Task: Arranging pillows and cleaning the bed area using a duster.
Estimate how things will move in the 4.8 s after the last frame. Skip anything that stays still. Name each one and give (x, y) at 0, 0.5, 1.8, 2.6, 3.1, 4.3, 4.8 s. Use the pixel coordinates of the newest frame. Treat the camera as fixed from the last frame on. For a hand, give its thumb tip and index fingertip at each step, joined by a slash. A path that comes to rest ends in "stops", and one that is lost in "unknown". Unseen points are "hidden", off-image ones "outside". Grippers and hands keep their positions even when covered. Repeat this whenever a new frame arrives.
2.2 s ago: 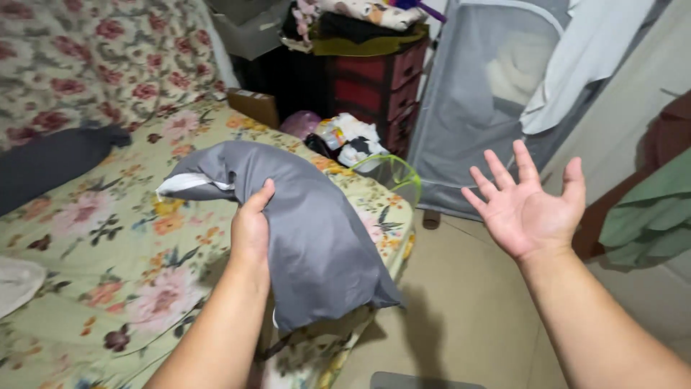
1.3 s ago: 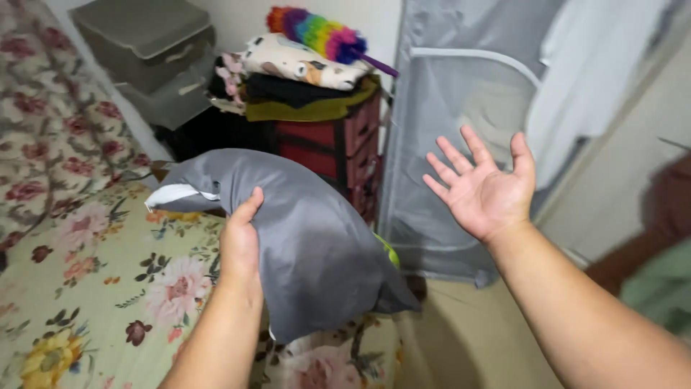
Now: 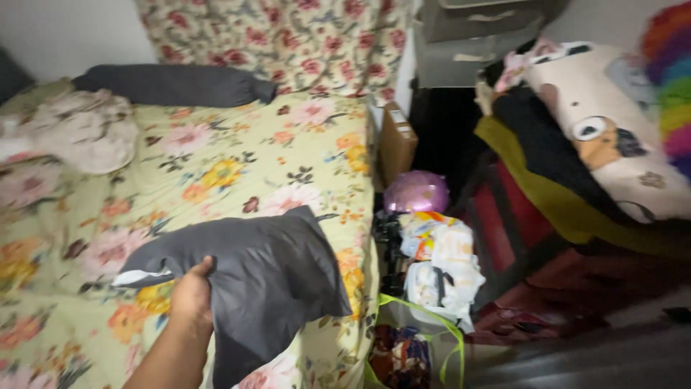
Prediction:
gray pillow with white edge: (259, 281) (253, 305) outside (270, 363) (279, 342) (268, 350) (259, 366)
rainbow duster with purple handle: (674, 95) (562, 115) outside (295, 327) (378, 269) (319, 256) (310, 308)
left hand: (212, 256)/(217, 253) (193, 308)/(174, 308) (180, 388)/outside outside outside/(221, 377) outside outside

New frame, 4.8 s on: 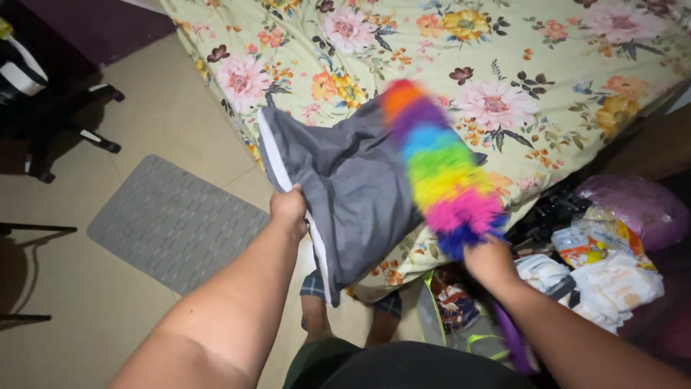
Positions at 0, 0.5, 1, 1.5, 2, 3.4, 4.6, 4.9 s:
gray pillow with white edge: (356, 189) (349, 203) (352, 201) (359, 194) (361, 190) (387, 190) (73, 99) outside
rainbow duster with purple handle: (448, 178) (405, 183) (429, 173) (515, 185) (547, 215) (487, 155) outside outside
left hand: (298, 185)/(297, 187) (291, 187)/(304, 186) (287, 190)/(295, 191) (283, 192)/(290, 193) (283, 192)/(290, 193) (325, 153)/(329, 154) (115, 107)/(137, 103) (67, 70)/(56, 61)
right hand: (467, 249)/(472, 252) (456, 248)/(457, 243) (466, 235)/(468, 234) (514, 256)/(517, 255) (530, 266)/(534, 270) (470, 218)/(468, 222) (273, 76)/(271, 81) (243, 62)/(247, 63)

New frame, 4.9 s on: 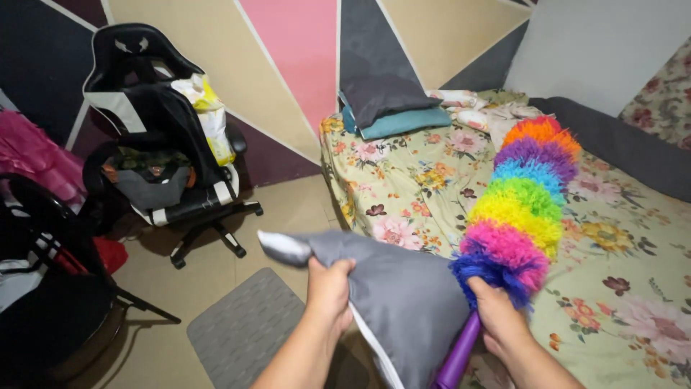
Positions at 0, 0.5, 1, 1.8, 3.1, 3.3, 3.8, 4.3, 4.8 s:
gray pillow with white edge: (394, 303) (398, 184) (418, 114) (379, 133) (409, 104) stops
rainbow duster with purple handle: (516, 221) (479, 248) (502, 184) (508, 162) (490, 154) (499, 134) (474, 116) (458, 118) (448, 124)
gray pillow with white edge: (387, 97) (387, 97) (387, 97) (387, 97) (387, 97) (387, 97) (387, 97) (387, 97) (403, 90)
left hand: (353, 261)/(339, 246) (387, 167)/(371, 155) (368, 129)/(360, 119) (346, 135)/(350, 130) (366, 122)/(368, 131) (374, 92)/(378, 102) (381, 98)/(382, 110) (384, 109)/(379, 121) (395, 97)/(391, 113)
right hand: (468, 274)/(463, 270) (460, 273)/(453, 277) (463, 193)/(453, 194) (468, 179)/(469, 180) (465, 175)/(469, 177) (469, 158)/(471, 162) (448, 136)/(451, 138) (424, 133)/(430, 135) (413, 135)/(418, 137)

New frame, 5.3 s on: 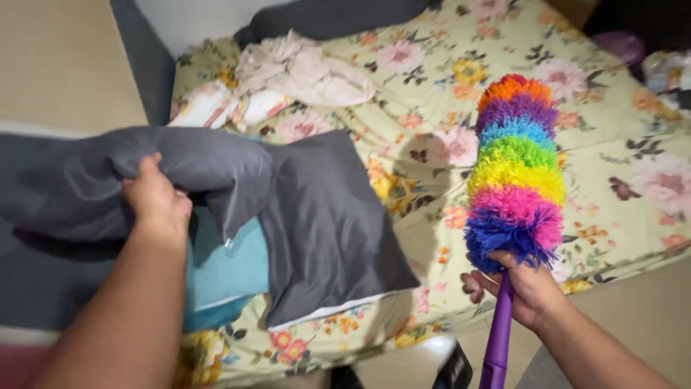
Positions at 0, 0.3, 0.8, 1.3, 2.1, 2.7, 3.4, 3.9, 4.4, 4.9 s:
rainbow duster with purple handle: (516, 182) (638, 207) outside (542, 266) (546, 298) (528, 281) (596, 305) (541, 276) (595, 274) (679, 383)
gray pillow with white edge: (140, 182) (322, 104) (549, 268) (484, 297) (482, 300) (473, 278) (500, 249) (493, 261) (514, 244) (553, 257)
left hand: (158, 154)/(147, 145) (306, 88)/(305, 74) (518, 207)/(511, 194) (480, 236)/(468, 227) (419, 270)/(409, 263) (424, 243)/(410, 232) (455, 207)/(445, 200) (465, 208)/(460, 201) (500, 196)/(498, 191) (522, 196)/(511, 188)
right hand: (491, 255)/(485, 248) (587, 283)/(579, 265) outside outside outside/(595, 384) (561, 368)/(559, 359) (603, 374)/(596, 383) (580, 380)/(576, 369) outside/(607, 382) outside

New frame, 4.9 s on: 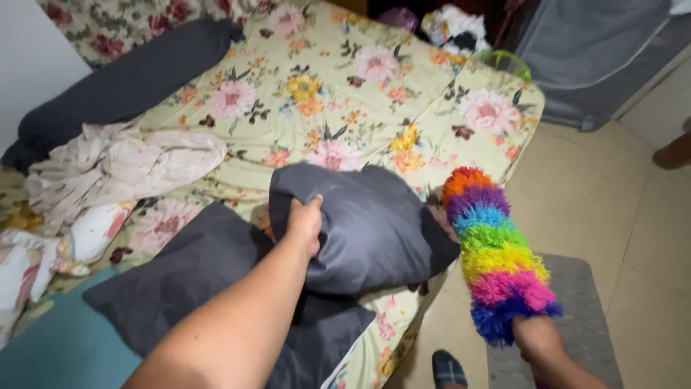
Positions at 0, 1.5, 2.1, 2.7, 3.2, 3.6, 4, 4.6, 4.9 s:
rainbow duster with purple handle: (497, 257) (476, 203) (350, 247) (366, 225) (385, 189) (457, 233) (396, 241) (452, 262) (485, 270)
gray pillow with white edge: (362, 229) (360, 207) (367, 224) (351, 268) (340, 251) (353, 241) (347, 260) (349, 239) (352, 238)
left hand: (321, 193)/(316, 190) (298, 185)/(291, 194) (292, 248)/(283, 258) (293, 249)/(285, 260) (300, 234)/(287, 239) (300, 229)/(286, 232) (299, 222)/(283, 224) stops
right hand: (517, 316)/(516, 334) (501, 285)/(498, 287) (425, 305)/(422, 297) (433, 284)/(425, 274) (431, 237)/(432, 229) (475, 265)/(478, 260) (452, 307)/(449, 297) (481, 316)/(485, 309) (500, 319)/(512, 312)

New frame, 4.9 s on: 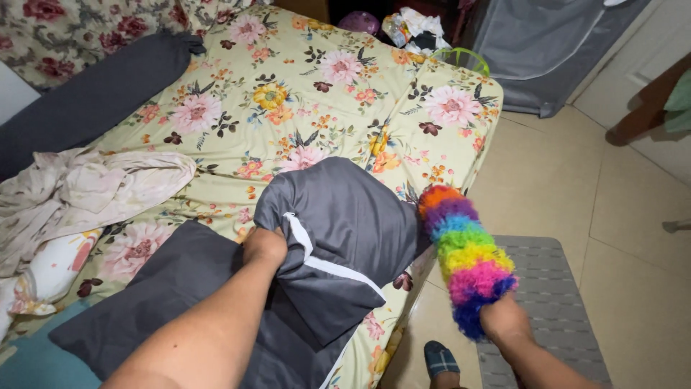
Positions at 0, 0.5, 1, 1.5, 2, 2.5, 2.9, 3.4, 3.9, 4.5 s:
rainbow duster with purple handle: (470, 257) (426, 270) (448, 235) (367, 238) (288, 212) (192, 207) (66, 236) (54, 298) (86, 289) outside
gray pillow with white edge: (337, 238) (324, 241) (341, 255) (266, 258) (135, 292) outside outside outside outside outside
left hand: (279, 227)/(266, 232) (278, 227)/(267, 237) (281, 223)/(285, 227) (196, 226)/(204, 214) outside outside outside outside outside outside
right hand: (488, 304)/(498, 296) (466, 321)/(467, 321) (457, 281)/(448, 287) (359, 265)/(342, 284) (264, 245)/(253, 262) (224, 268)/(217, 265) (90, 307)/(91, 299) (102, 338)/(106, 332) (140, 309)/(141, 304) outside

